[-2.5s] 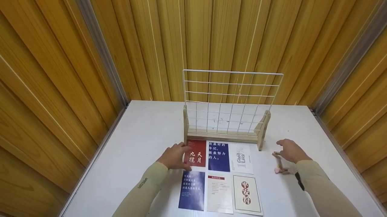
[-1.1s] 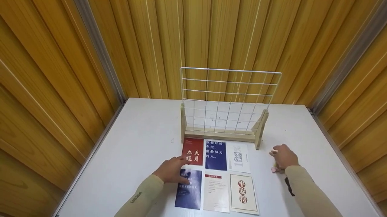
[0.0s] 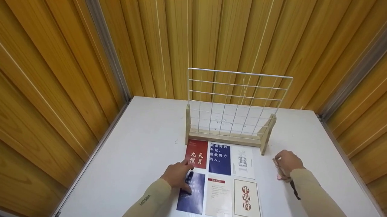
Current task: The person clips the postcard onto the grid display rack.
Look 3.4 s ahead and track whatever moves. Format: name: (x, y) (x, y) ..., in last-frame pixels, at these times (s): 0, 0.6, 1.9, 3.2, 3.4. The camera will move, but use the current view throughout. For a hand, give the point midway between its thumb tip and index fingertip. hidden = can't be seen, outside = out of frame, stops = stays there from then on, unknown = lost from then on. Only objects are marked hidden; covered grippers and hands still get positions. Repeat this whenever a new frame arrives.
navy postcard with small white text: (191, 193) (191, 193) (190, 189) (198, 156) (200, 143)
small wooden clothespin: (276, 161) hidden (272, 150) (259, 139) (258, 138)
left hand: (197, 182) (197, 183) (193, 174) (200, 149) (202, 138)
right hand: (279, 162) (282, 161) (276, 150) (263, 141) (261, 140)

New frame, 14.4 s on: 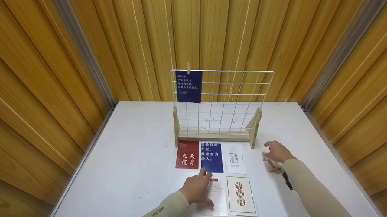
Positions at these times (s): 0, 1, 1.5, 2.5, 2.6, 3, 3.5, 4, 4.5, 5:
white postcard with red header: (216, 195) (216, 195) (216, 195) (215, 195) (215, 195) (216, 196) (214, 196) (214, 192) (214, 185) (219, 170)
wooden clothespin with pink decoration: (264, 156) (263, 154) (263, 153) (261, 150) (261, 150) (260, 150) (263, 149) stops
left hand: (216, 193) (212, 195) (212, 194) (211, 188) (211, 186) (211, 183) (213, 180) (214, 176) (216, 171) (220, 159)

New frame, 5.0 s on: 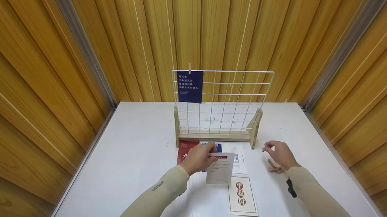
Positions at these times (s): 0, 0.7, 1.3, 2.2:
white postcard with red header: (220, 169) (221, 139) (222, 121) (221, 104)
wooden clothespin with pink decoration: (264, 149) (266, 145) (266, 134) (263, 118)
left hand: (220, 158) (220, 132) (221, 114) (221, 96)
right hand: (267, 149) (269, 145) (269, 135) (268, 118)

